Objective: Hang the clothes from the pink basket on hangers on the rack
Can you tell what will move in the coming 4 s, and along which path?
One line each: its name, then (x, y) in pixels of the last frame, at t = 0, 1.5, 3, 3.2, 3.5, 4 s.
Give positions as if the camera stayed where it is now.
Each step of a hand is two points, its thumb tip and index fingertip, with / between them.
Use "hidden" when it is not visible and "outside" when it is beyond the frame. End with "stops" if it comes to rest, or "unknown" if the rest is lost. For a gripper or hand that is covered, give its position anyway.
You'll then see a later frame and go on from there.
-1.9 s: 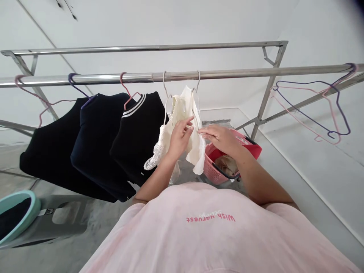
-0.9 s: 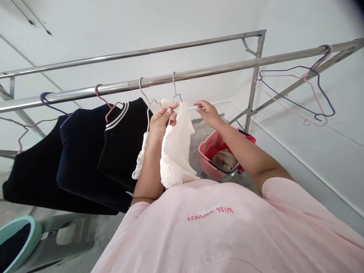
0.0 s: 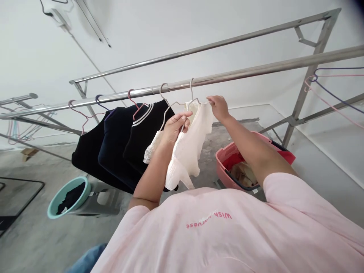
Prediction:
white sleeveless top: (191, 144) (200, 142) (197, 141) (198, 141) (199, 139) (207, 132)
white wire hanger: (193, 100) (207, 97) (204, 98) (205, 98) (207, 94) (207, 94)
purple hanger with green tip: (344, 83) (344, 83) (344, 83) (344, 83) (344, 83) outside
left hand: (189, 113)/(191, 115) (180, 144)/(177, 146) (186, 134)/(181, 142) (188, 136)/(184, 143) (189, 143)/(185, 136) (197, 163)/(202, 164)
right hand: (208, 101)/(204, 103) (186, 114)/(192, 116) (214, 104)/(214, 105) (216, 104)/(214, 100) (219, 118)/(218, 110) outside

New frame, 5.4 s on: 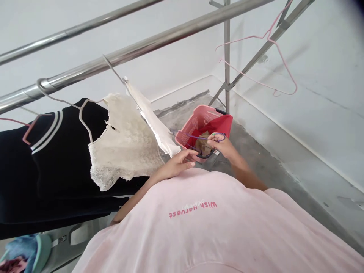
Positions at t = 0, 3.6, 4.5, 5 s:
purple hanger with green tip: (204, 138) hidden (269, 102) (261, 148)
khaki collared shirt: (203, 146) (203, 152) (208, 132) (199, 131)
left hand: (196, 165)/(199, 156) (216, 145)/(215, 140) (162, 105)/(161, 104) unknown

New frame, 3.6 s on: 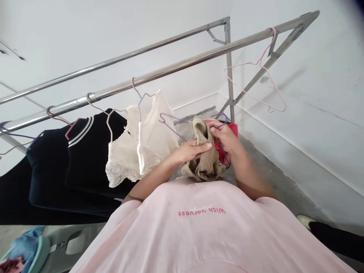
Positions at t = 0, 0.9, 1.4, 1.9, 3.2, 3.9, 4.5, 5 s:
purple hanger with green tip: hidden (251, 107) (241, 139) (294, 113) (220, 127) (223, 102) (204, 76) (209, 103)
khaki collared shirt: (204, 155) (210, 139) (201, 137) (191, 134) (206, 149) (209, 139) (211, 138) (208, 138)
left hand: (214, 147)/(215, 144) (171, 114)/(171, 113) unknown

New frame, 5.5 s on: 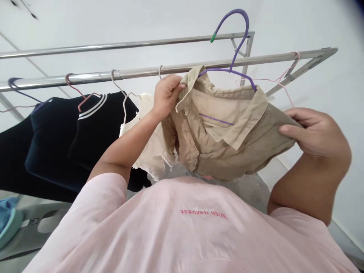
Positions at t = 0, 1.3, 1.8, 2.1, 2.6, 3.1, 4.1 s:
white sleeveless top: (159, 148) (159, 148) (159, 148) (154, 134) (153, 141) (151, 110) (151, 110)
white wire hanger: (160, 74) (160, 74) (161, 82) (161, 86) (148, 89) stops
purple hanger with green tip: (230, 71) (238, 77) (215, 75) (198, 75) (170, 73) (166, 91) (170, 87)
khaki collared shirt: (225, 136) (230, 136) (216, 138) (206, 140) (189, 142) (181, 138) (172, 133)
left hand: (187, 83)/(181, 91) (202, 81)/(195, 86) (157, 68)/(151, 52) (165, 107)/(163, 108) (152, 106)/(153, 107) (154, 118)/(149, 106) (162, 122)/(164, 109)
right hand: (277, 127)/(274, 121) (352, 146)/(301, 134) unknown

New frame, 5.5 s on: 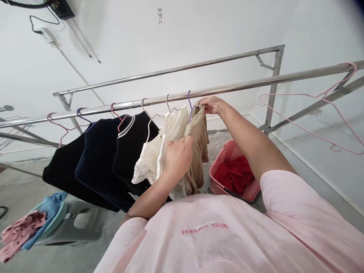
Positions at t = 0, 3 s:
left hand: (185, 146)/(190, 145) (190, 124)/(191, 126)
right hand: (198, 105)/(197, 104) (192, 165)/(195, 153)

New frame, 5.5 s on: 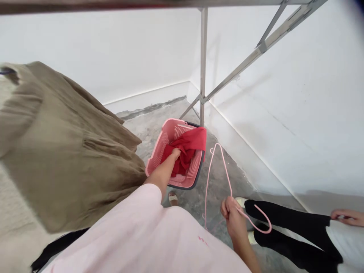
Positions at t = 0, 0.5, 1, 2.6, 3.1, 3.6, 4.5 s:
pink wire hanger: (225, 193) (232, 181) hidden hidden hidden hidden hidden
red garment with straps: hidden (183, 164) (175, 170) (200, 168) (210, 161) (191, 152) hidden
right hand: (228, 196)/(228, 213) (221, 162)/(211, 156) (202, 135)/(199, 133) (292, 119)/(309, 128) (356, 104)/outside (301, 124)/(313, 133) unknown

